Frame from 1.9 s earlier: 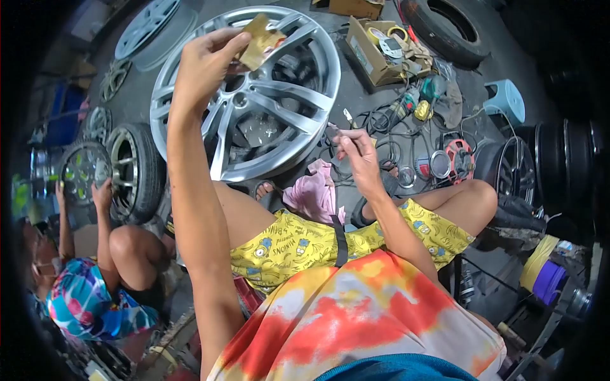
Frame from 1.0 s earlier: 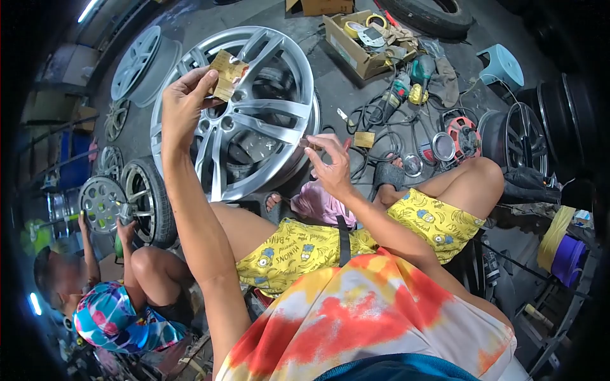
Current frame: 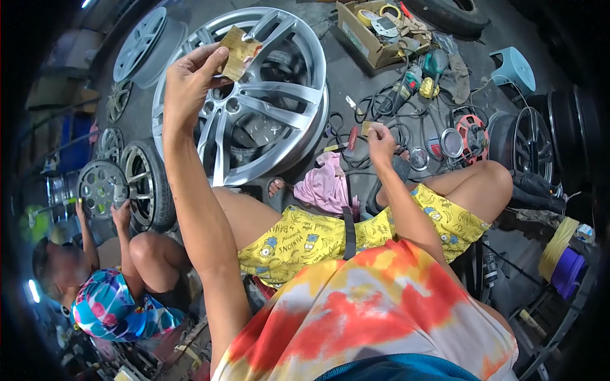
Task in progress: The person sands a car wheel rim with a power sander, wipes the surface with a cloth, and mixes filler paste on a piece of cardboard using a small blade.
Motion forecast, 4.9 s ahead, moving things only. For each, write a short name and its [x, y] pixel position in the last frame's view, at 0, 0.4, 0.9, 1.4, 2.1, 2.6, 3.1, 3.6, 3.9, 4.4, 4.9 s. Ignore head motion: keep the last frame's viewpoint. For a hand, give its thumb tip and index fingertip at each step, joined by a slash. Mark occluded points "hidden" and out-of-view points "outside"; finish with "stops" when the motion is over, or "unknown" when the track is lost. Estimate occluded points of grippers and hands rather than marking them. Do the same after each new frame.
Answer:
cardboard piece with filler paste: [239, 52] [232, 53] [224, 52] [217, 49] [211, 51] [212, 50] [214, 52] [214, 52] [216, 52] [216, 52] [221, 52]
small yellow-handled blade: [335, 147] [345, 139] [360, 130] [361, 131] [348, 114] [332, 119] [335, 127] [322, 139] [315, 133] [317, 140] [333, 110]
left hand: [225, 45]/[229, 44] [219, 48]/[222, 46] [211, 49]/[221, 50] [204, 44]/[210, 40] [196, 47]/[201, 44] [198, 47]/[203, 44] [200, 47]/[206, 44] [202, 48]/[206, 44] [203, 48]/[207, 44] [202, 48]/[207, 44] [208, 47]/[214, 45]
right hand: [372, 126]/[371, 123] [332, 149]/[333, 146] [353, 129]/[355, 127] [365, 124]/[354, 117] [353, 114]/[352, 114] [337, 121]/[336, 113] [330, 128]/[331, 116] [318, 144]/[319, 132] [309, 139]/[313, 129] [308, 140]/[312, 130] [328, 113]/[332, 104]

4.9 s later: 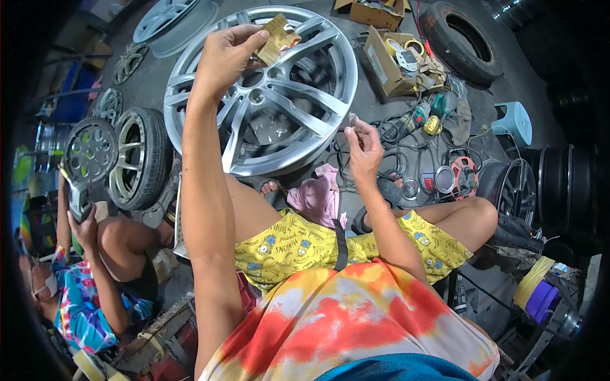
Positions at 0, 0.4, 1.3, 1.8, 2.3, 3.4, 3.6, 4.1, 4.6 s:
cardboard piece with filler paste: [276, 39] [279, 40] [314, 50] [330, 62] [289, 39] [289, 44] stops
small yellow-handled blade: [355, 126] [364, 135] [364, 87] [341, 88] [376, 98] [368, 89] [365, 82] [369, 86] [373, 81]
left hand: [268, 30]/[269, 30] [270, 30]/[271, 30] [302, 40]/[305, 41] [322, 51]/[324, 52] [278, 30]/[280, 31] [281, 34]/[281, 35] [285, 34]/[284, 37] [283, 36]/[283, 38] [279, 37]/[279, 38]
right hand: [349, 128]/[354, 120] [360, 133]/[361, 125] [363, 89]/[365, 81] [348, 101]/[346, 88] [380, 105]/[377, 95] [367, 94]/[365, 84] [366, 89]/[364, 79] [376, 81]/[366, 77] [379, 84]/[374, 81]

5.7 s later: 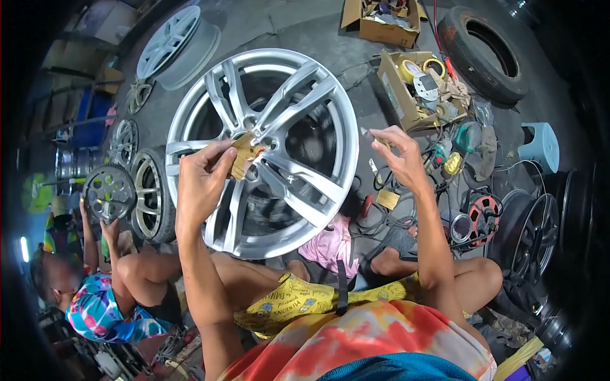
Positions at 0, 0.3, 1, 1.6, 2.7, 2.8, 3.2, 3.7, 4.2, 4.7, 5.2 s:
small yellow-handled blade: [375, 139] [381, 139] [382, 159] [372, 135] [368, 167] [367, 166] [368, 133] [365, 168] [376, 125] [381, 159] [363, 147]
right hand: [376, 143]/[374, 131] [383, 144]/[380, 129] [380, 163]/[377, 152] [376, 142]/[372, 131] [366, 170]/[364, 158] [370, 169]/[369, 157] [368, 138]/[365, 124] [368, 173]/[364, 161] [374, 122]/[374, 117] [377, 157]/[379, 156] [365, 152]/[356, 138]

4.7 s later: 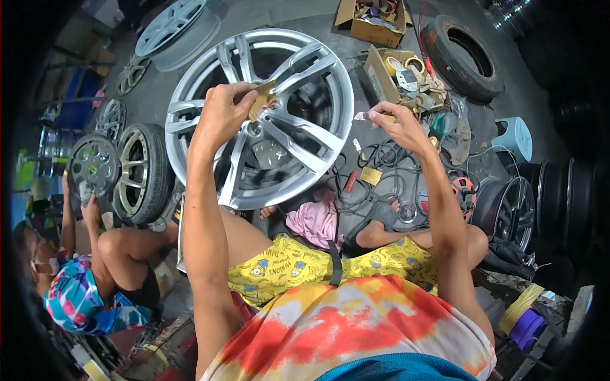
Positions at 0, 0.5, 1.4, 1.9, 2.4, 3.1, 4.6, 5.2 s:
small yellow-handled blade: [375, 117] [358, 110] [360, 98] [357, 102] [360, 120] [357, 119] stops
right hand: [372, 114]/[372, 117] [359, 114]/[352, 103] [360, 101]/[357, 92] [359, 105]/[353, 96] [359, 125]/[357, 115] [359, 125]/[357, 116] [360, 121]/[353, 122] [355, 125]/[351, 115]

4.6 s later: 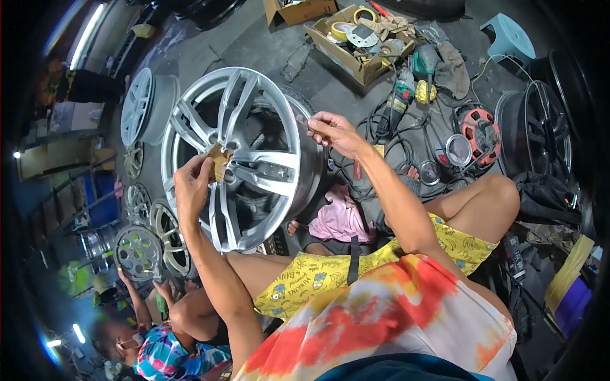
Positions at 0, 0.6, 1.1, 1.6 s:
small yellow-handled blade: [306, 123] [304, 122] [298, 103] [304, 121]
right hand: [311, 121]/[306, 124] [307, 127]/[300, 119] [300, 107]/[294, 99] [306, 126]/[300, 119]

